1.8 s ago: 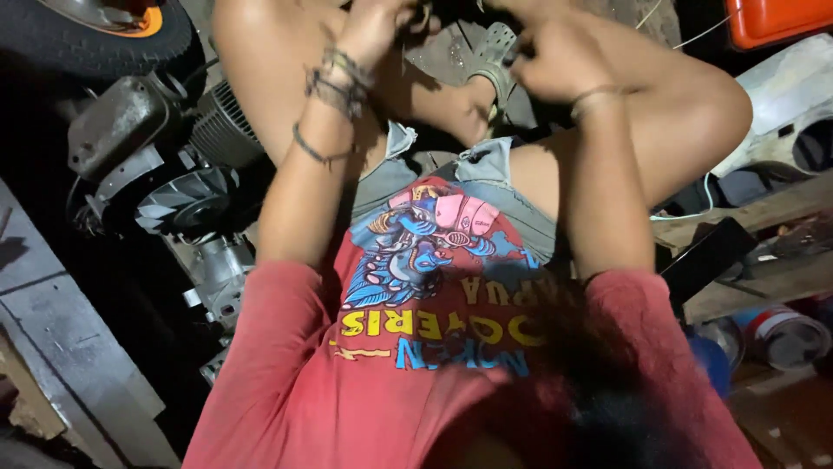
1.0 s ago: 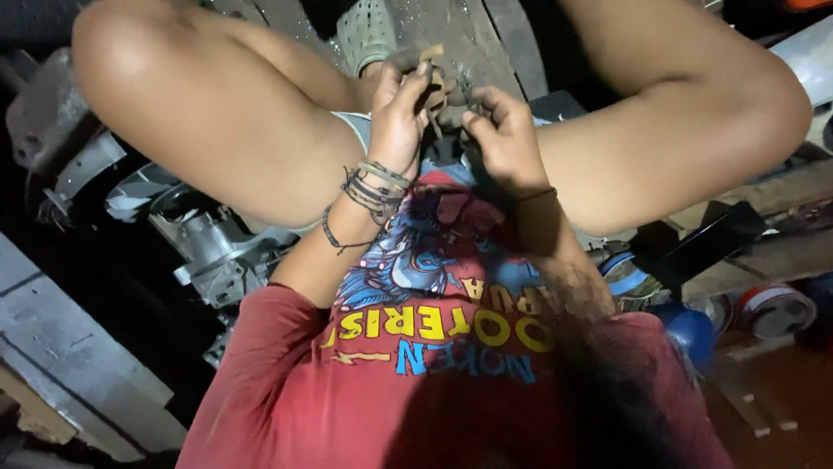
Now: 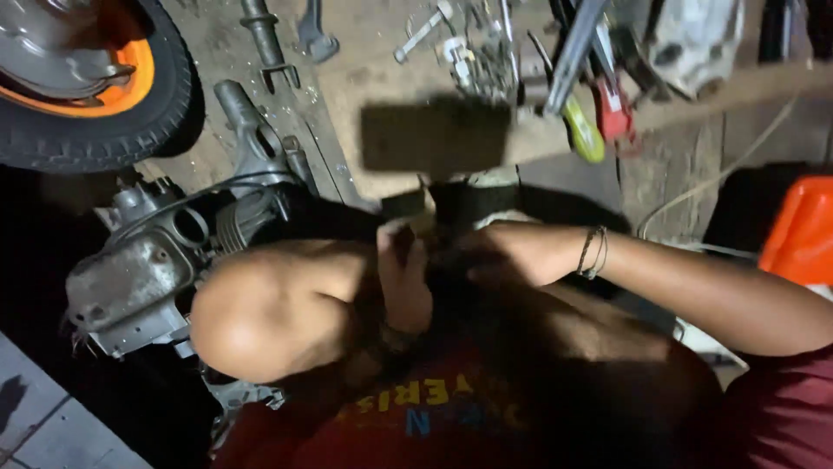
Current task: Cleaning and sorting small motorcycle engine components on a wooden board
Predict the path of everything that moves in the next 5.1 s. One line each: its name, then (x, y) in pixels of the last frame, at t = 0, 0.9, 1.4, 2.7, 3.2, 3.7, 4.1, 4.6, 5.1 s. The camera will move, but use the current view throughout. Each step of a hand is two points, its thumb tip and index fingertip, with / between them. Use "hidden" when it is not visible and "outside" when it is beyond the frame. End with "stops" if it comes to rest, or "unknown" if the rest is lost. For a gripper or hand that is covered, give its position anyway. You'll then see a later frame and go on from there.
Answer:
tan metal bracket: (419, 214) (405, 222) (408, 238) (442, 86) (440, 84) (437, 90) (440, 89) (441, 99) (442, 89)
small gray abrasive scrap: hidden hidden (447, 227) (477, 80) (462, 78) stops
left hand: (418, 236)/(409, 216) (403, 226)/(397, 218) (401, 256)/(388, 240) (442, 105)/(425, 90) (440, 98)/(429, 77) (439, 102)/(429, 82) (442, 105)/(430, 91) (441, 110)/(430, 93) (437, 103)/(430, 93)
right hand: (464, 279)/(473, 276) (456, 247)/(449, 240) (467, 242)/(466, 231) (479, 105)/(492, 84) (476, 96)/(484, 73) (470, 92)/(478, 82) (460, 90)/(471, 80) (463, 99)/(474, 92) (464, 109)/(474, 102)

